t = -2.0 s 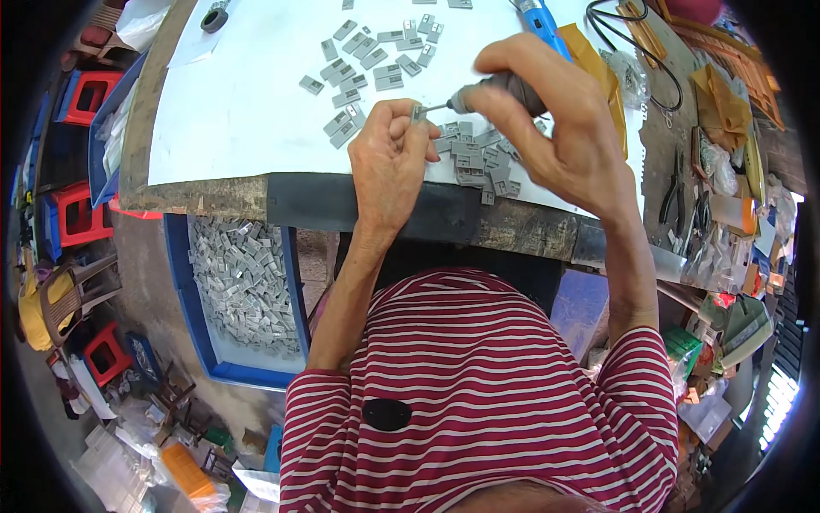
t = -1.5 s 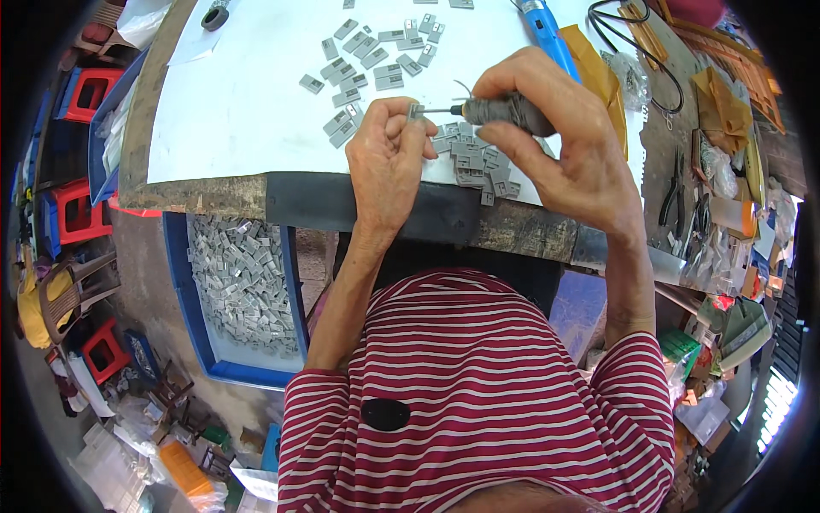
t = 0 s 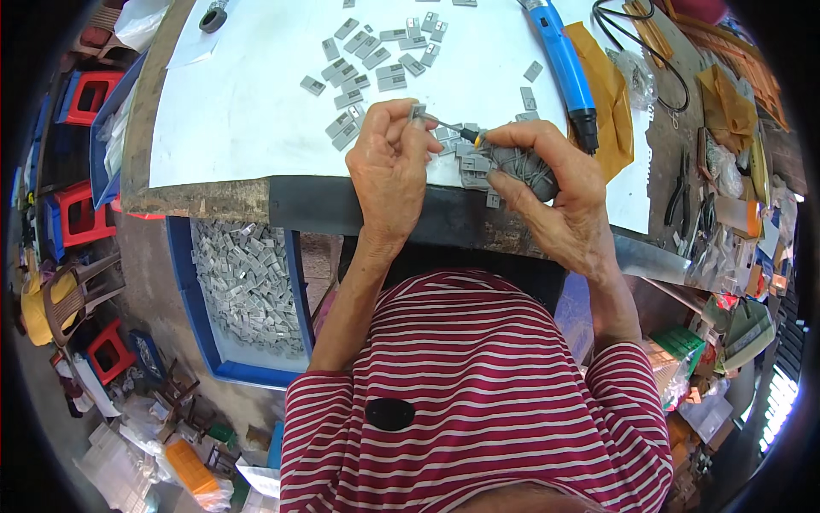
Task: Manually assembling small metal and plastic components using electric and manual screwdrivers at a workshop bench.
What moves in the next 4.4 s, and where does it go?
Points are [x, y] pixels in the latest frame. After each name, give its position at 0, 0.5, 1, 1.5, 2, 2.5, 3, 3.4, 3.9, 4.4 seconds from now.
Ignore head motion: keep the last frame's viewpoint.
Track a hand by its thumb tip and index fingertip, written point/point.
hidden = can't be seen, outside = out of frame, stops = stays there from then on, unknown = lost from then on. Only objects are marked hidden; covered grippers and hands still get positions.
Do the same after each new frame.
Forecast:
right hand: [497, 179]/[495, 140] [508, 169]/[507, 135] [499, 177]/[501, 139] [506, 171]/[509, 134] [501, 169]/[502, 136] [500, 175]/[501, 144] [500, 173]/[504, 143] [507, 173]/[507, 142] [511, 174]/[510, 140] [514, 170]/[509, 137]

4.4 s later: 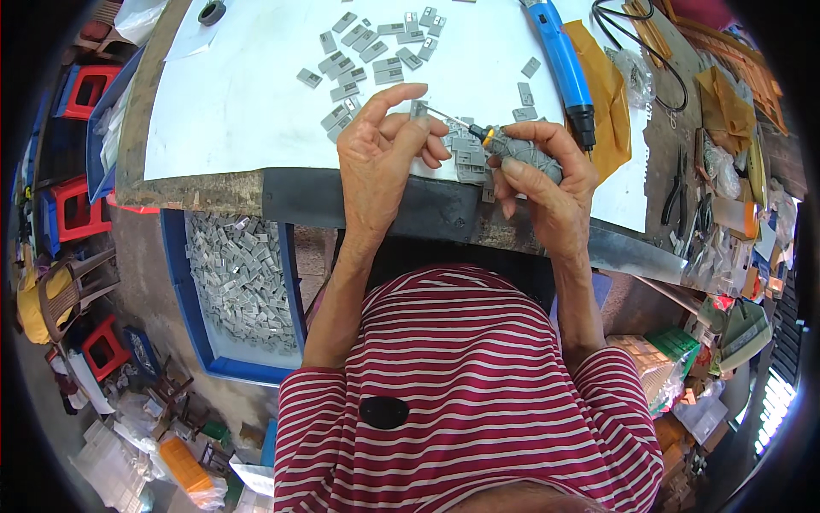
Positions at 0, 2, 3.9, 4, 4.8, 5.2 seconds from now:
manual screwdriver with grey wrapped handle: [506, 146] [504, 152] [495, 145] [496, 146] [627, 188] [621, 188]
small grey rectangular component: [418, 112] [419, 124] [408, 93] [410, 95] [396, 95] [399, 109]
left hand: [426, 120]/[425, 89] [410, 119]/[428, 105] [402, 87]/[411, 75] [403, 88]/[413, 76] [395, 96]/[405, 77] [391, 105]/[402, 86]
right hand: [510, 163]/[505, 131] [509, 170]/[509, 136] [490, 163]/[497, 134] [491, 164]/[498, 135] [623, 199]/[634, 179] [622, 204]/[625, 183]

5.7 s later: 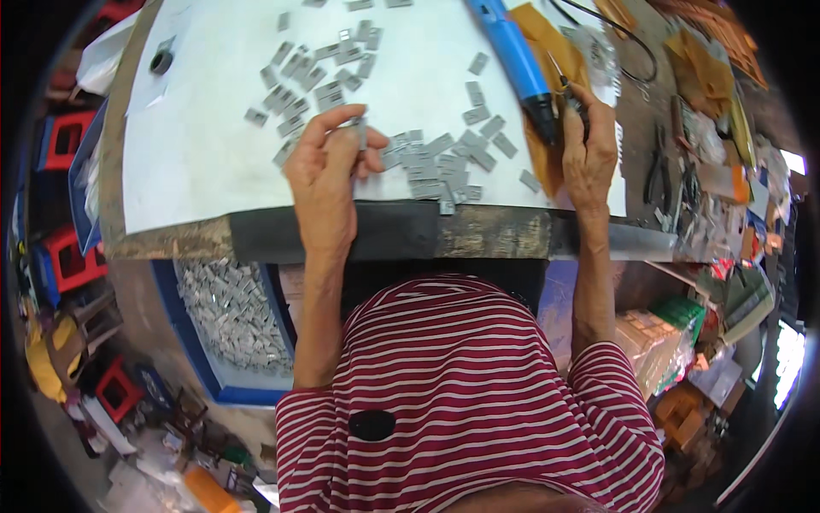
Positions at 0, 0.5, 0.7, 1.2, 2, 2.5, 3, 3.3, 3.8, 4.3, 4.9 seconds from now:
manual screwdriver with grey wrapped handle: [570, 100] [572, 95] [571, 71] [548, 39] stops
small grey rectangular component: [360, 132] [364, 129] [363, 130] [371, 124] [391, 143] [396, 143] [397, 146] [398, 146] [400, 148] [403, 138] [403, 140]
left hand: [354, 130]/[363, 110] [361, 133]/[371, 109] [361, 135]/[368, 111] [370, 131]/[376, 108] [388, 146]/[387, 128] [398, 152]/[396, 130] [398, 150]/[404, 128] [400, 150]/[404, 133] [404, 151]/[404, 134] stops
right hand: [574, 112]/[576, 91] [583, 109]/[579, 87] [579, 84]/[576, 62] [554, 49]/[548, 27] [402, 130]/[391, 131] [411, 128]/[405, 131] [414, 131]/[408, 126] [413, 134]/[409, 127] [408, 134]/[407, 127] [420, 125]/[414, 122] [418, 135]/[414, 133]

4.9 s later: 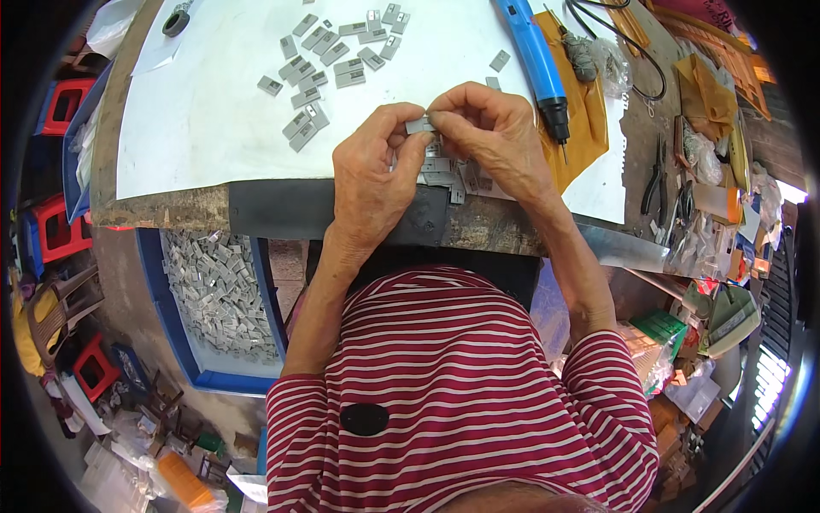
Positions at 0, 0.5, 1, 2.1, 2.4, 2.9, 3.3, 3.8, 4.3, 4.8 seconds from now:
small grey rectangular component: [422, 124] [421, 125] [421, 122] [357, 122] [345, 129] [356, 127] [358, 128] [360, 127] [358, 127] [354, 132]
blue electric screwdriver: [533, 53] [533, 53] [533, 53] [562, 30] [558, 35] [472, 19] [416, 28] [413, 34] [477, 27] [505, 27]
left hand: [424, 137]/[419, 117] [423, 139]/[419, 118] [417, 136]/[413, 116] [363, 137]/[351, 120] [350, 139]/[340, 123] [361, 133]/[355, 118] [362, 137]/[356, 122] [363, 134]/[355, 116] [361, 138]/[353, 118] [389, 141]/[370, 118]
right hand: [437, 121]/[433, 119] [437, 118]/[434, 118] [488, 88]/[473, 83] [561, 66]/[566, 25] [552, 47]/[535, 2] [423, 0]/outside [337, 13]/outside [346, 29]/[347, 19] outside outside

